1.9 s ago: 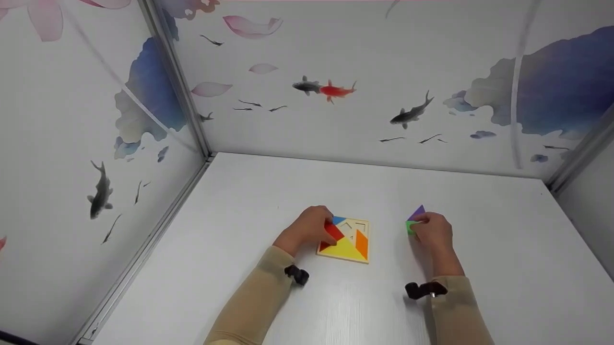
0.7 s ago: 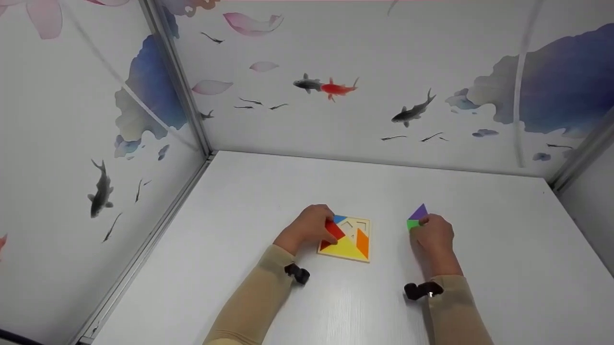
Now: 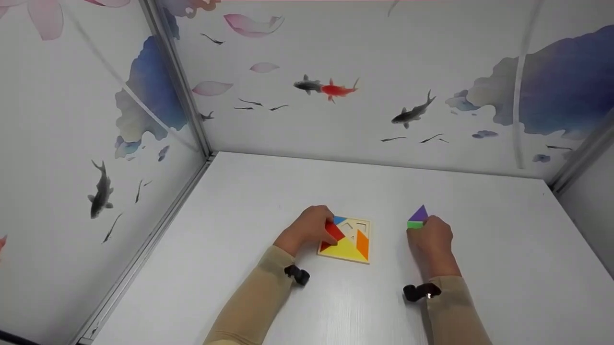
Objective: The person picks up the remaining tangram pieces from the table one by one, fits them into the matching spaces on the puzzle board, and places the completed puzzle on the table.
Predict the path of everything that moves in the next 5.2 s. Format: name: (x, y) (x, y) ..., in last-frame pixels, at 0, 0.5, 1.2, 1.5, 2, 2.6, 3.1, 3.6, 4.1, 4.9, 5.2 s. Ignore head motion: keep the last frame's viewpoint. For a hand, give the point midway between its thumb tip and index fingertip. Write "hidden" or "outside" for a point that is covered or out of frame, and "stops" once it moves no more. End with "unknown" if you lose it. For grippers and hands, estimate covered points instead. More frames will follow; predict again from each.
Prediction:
green square tangram piece: (414, 225) (411, 230) (409, 230) (409, 230) (408, 230) (408, 231) (407, 231) (407, 233) (402, 232) (393, 230) (391, 230)
right hand: (423, 230) (420, 232) (418, 233) (418, 234) (418, 234) (418, 234) (416, 233) (417, 234) (413, 232) (403, 229) (401, 228)

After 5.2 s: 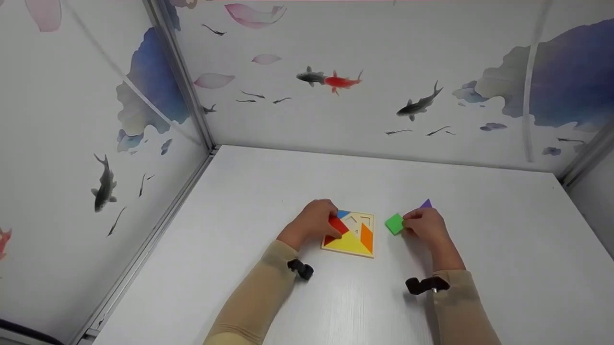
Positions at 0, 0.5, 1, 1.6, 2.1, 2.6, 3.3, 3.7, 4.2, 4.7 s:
green square tangram piece: (395, 224) (389, 224) (387, 224) (387, 224) (385, 223) (382, 219) (371, 219) (365, 219) (359, 221) (355, 224)
right hand: (406, 223) (400, 221) (397, 221) (397, 220) (396, 219) (392, 216) (382, 215) (375, 217) (371, 218) (366, 221)

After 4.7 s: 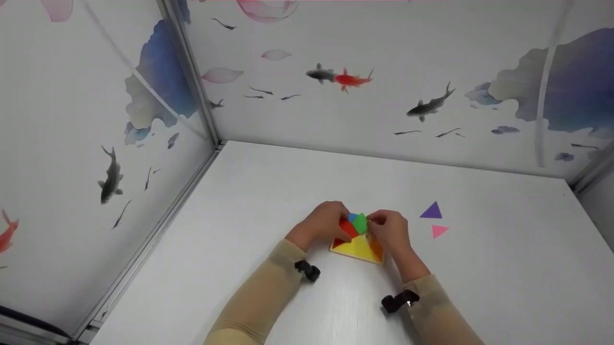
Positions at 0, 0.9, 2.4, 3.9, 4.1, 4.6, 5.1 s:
right hand: (372, 222) (371, 222) (396, 214) (450, 226) (447, 226) stops

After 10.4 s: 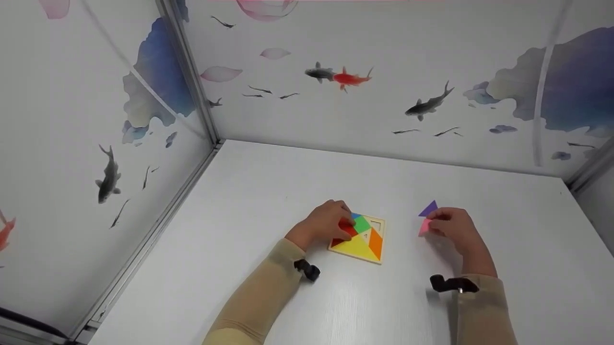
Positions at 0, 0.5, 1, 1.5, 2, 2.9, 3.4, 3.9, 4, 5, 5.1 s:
small pink triangle tangram piece: (425, 227) (419, 221) (414, 217) (406, 217) (400, 217) (389, 220) (386, 223) (382, 225) (382, 225) (376, 227) (375, 229)
right hand: (429, 220) (423, 214) (419, 211) (411, 210) (405, 211) (396, 215) (393, 216) (388, 219) (388, 219) (382, 222) (381, 223)

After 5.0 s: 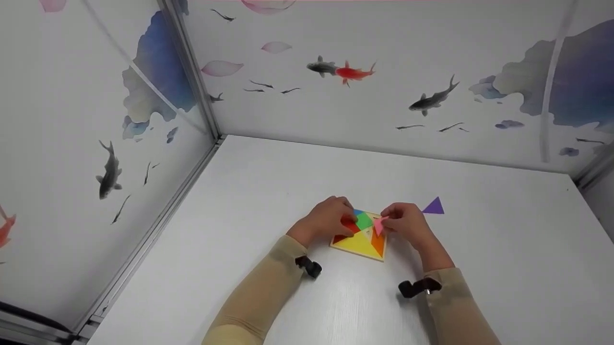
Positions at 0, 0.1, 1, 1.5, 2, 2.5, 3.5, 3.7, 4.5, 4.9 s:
small pink triangle tangram piece: (378, 224) (377, 226) (369, 232) stops
right hand: (385, 219) (384, 220) (375, 225) (372, 223) (371, 224) (371, 226) (371, 226) (372, 225) stops

